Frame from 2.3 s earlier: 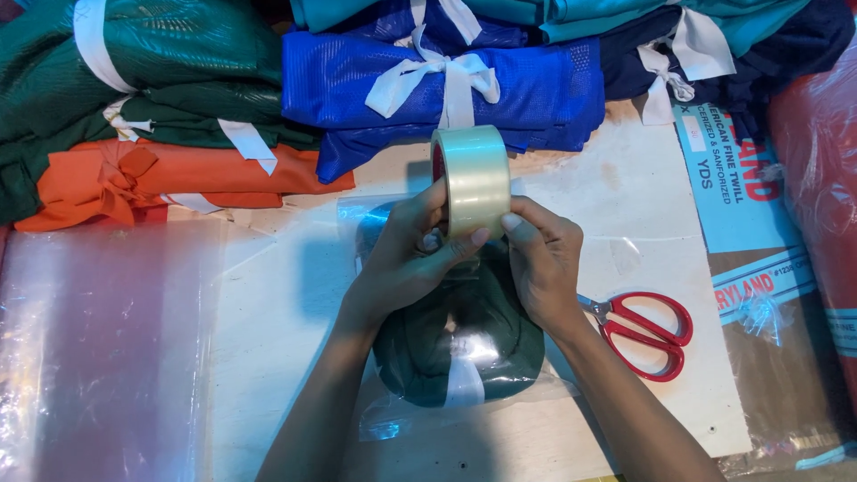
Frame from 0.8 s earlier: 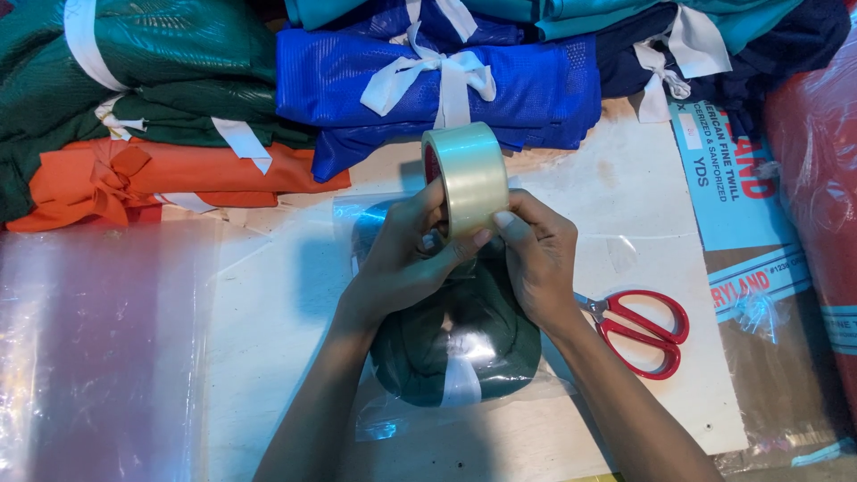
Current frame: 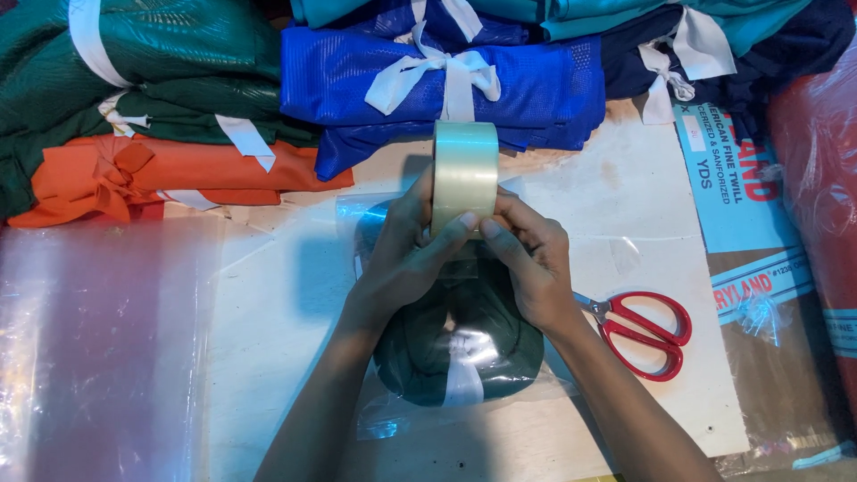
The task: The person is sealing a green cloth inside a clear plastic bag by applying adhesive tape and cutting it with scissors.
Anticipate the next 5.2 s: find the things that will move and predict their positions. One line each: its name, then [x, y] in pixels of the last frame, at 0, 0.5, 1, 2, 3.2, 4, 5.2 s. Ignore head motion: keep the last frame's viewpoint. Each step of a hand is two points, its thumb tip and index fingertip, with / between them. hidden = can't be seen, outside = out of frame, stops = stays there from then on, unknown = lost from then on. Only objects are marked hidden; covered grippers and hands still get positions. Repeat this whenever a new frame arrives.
left hand: [473, 217]/[477, 166] [475, 214]/[485, 159] [468, 215]/[485, 171] [466, 216]/[482, 173] [461, 208]/[484, 166] [455, 214]/[475, 171] [482, 236]/[487, 157]
right hand: [490, 216]/[455, 205] [493, 215]/[460, 208] [495, 215]/[462, 208] [497, 214]/[464, 207] [498, 218]/[466, 204] [502, 219]/[468, 206] [503, 208]/[481, 215]

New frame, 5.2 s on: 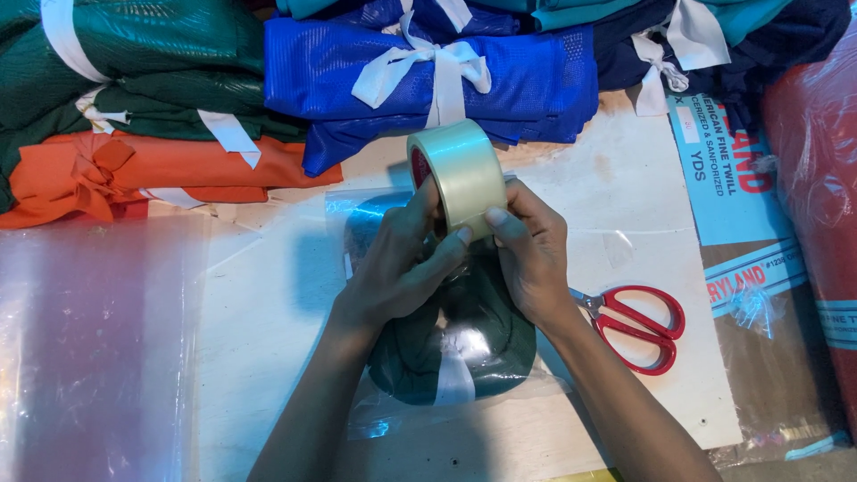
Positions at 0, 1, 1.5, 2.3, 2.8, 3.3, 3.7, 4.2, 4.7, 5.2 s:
roll of clear adhesive tape: [459, 177] [461, 177] [461, 176] [467, 171] [465, 171] [465, 171] [464, 175] [459, 174] [462, 172] [430, 171]
left hand: [472, 234]/[477, 152] [473, 235]/[479, 154] [471, 232]/[477, 156] [440, 207]/[468, 168] [440, 201]/[465, 168] [436, 201]/[458, 175] [472, 223]/[487, 184] [482, 229]/[490, 191] [490, 225]/[499, 185] [450, 208]/[444, 157]
right hand: [494, 205]/[471, 211] [498, 213]/[470, 214] [500, 209]/[470, 211] [500, 208]/[469, 189] [493, 206]/[465, 190] [492, 208]/[463, 192] [489, 212]/[465, 202] [497, 208]/[471, 203] [505, 205]/[479, 196] [497, 199]/[534, 149]

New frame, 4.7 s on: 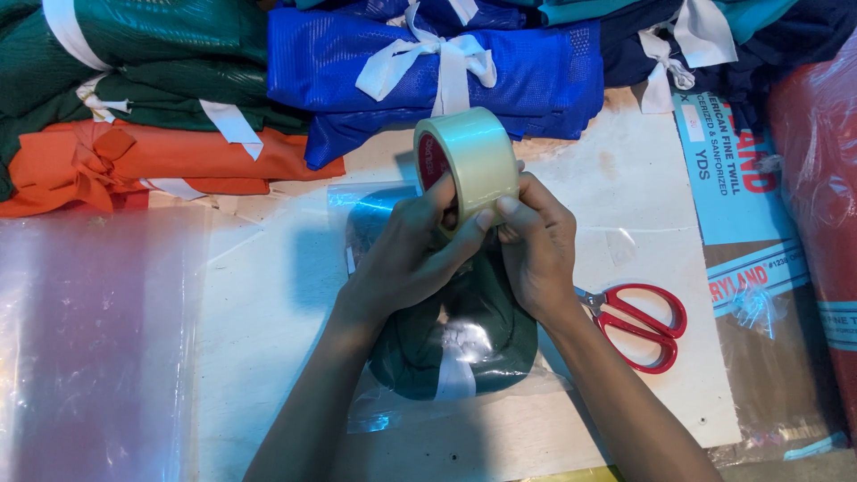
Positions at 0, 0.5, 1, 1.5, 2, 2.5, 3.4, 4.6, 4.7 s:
roll of clear adhesive tape: [467, 166] [436, 165] [422, 182] [422, 187] stops
left hand: [495, 220]/[505, 180] [455, 202]/[450, 150] [470, 212]/[460, 178] [476, 215]/[463, 185] [461, 216]/[451, 182] [471, 221]/[458, 185] [468, 215]/[454, 187] stops
right hand: [510, 201]/[483, 192] [502, 194]/[541, 144] [481, 202]/[479, 194] [472, 210]/[481, 203] [478, 209]/[478, 202] [481, 211]/[481, 205] [469, 220]/[475, 210] [471, 223]/[469, 207] [469, 227]/[475, 210]

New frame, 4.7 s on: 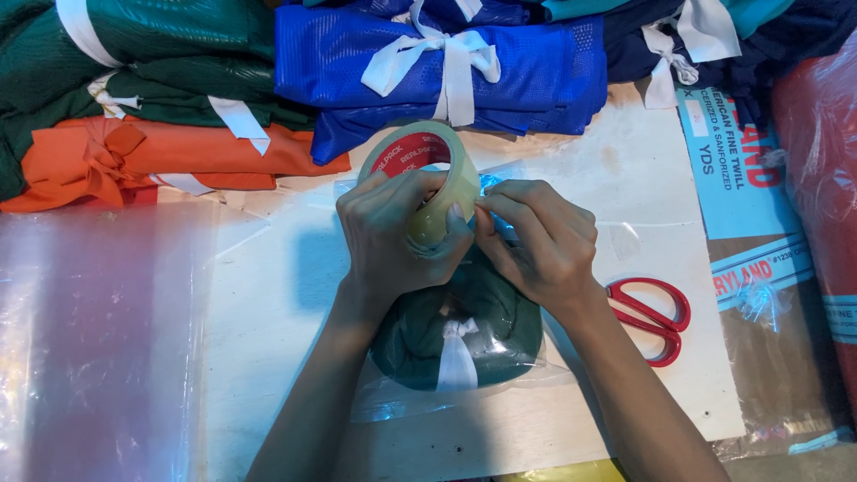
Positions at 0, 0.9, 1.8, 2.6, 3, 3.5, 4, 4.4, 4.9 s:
left hand: [471, 205]/[460, 182] [480, 213]/[466, 187] [488, 214]/[482, 192] [484, 205]/[481, 180] [489, 214]/[493, 185] [485, 217]/[484, 177] [488, 219]/[490, 184] [482, 215]/[480, 177] [483, 214]/[481, 173]
right hand: [473, 220]/[479, 202] [477, 216]/[480, 203] [492, 196]/[491, 187] [488, 193]/[493, 179] [493, 197]/[497, 192] [491, 193]/[494, 186] [496, 202]/[499, 197] [492, 195]/[494, 188] [494, 198]/[496, 190]

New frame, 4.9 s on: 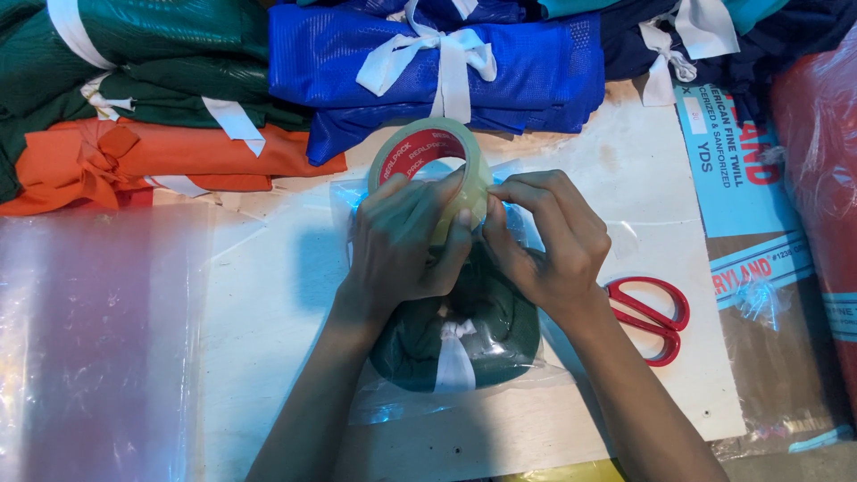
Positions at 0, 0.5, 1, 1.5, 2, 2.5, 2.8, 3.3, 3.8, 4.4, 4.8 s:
roll of clear adhesive tape: [430, 178] [431, 176] [426, 180] [426, 183] [425, 184] [430, 186] [427, 182] [431, 187] [435, 191] stops
left hand: [477, 215]/[476, 174] [471, 214]/[470, 173] [459, 219]/[454, 172] [460, 223]/[459, 185] [451, 219]/[453, 191] [452, 224]/[458, 188] [437, 216]/[446, 182] [441, 220]/[451, 190] [452, 227]/[465, 193] [449, 229]/[461, 193] [460, 232]/[466, 203]
right hand: [489, 199]/[491, 190] [484, 199]/[490, 190] [483, 201]/[483, 193] [476, 213]/[479, 204] [476, 214]/[474, 204] [484, 217]/[481, 209] [484, 211]/[477, 207] [485, 211]/[480, 207] [485, 209]/[482, 214] [488, 217]/[482, 212] [494, 213]/[480, 219]

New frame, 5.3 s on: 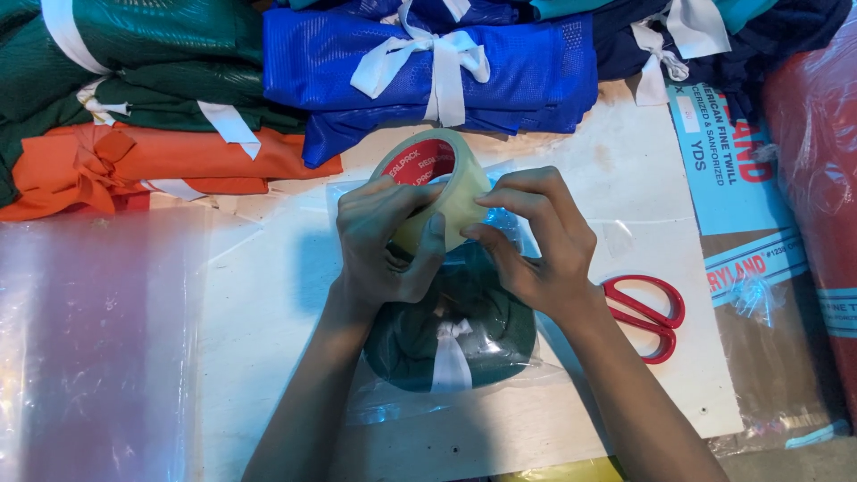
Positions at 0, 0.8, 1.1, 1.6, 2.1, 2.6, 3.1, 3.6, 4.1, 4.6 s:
left hand: [447, 227]/[459, 194] [466, 226]/[466, 196] [468, 227]/[470, 196] [467, 229]/[473, 200] [466, 225]/[479, 201] [462, 222]/[471, 193] [471, 225]/[479, 196] [473, 223]/[482, 194] [472, 220]/[481, 187] [478, 223]/[486, 194]
right hand: [477, 217]/[482, 199] [484, 208]/[483, 207] [490, 200]/[487, 203] [497, 197]/[491, 204] [497, 201]/[486, 211] [488, 204]/[488, 182] [484, 201]/[485, 195] [495, 193]/[493, 193] [490, 198]/[488, 193] [490, 196]/[498, 187]

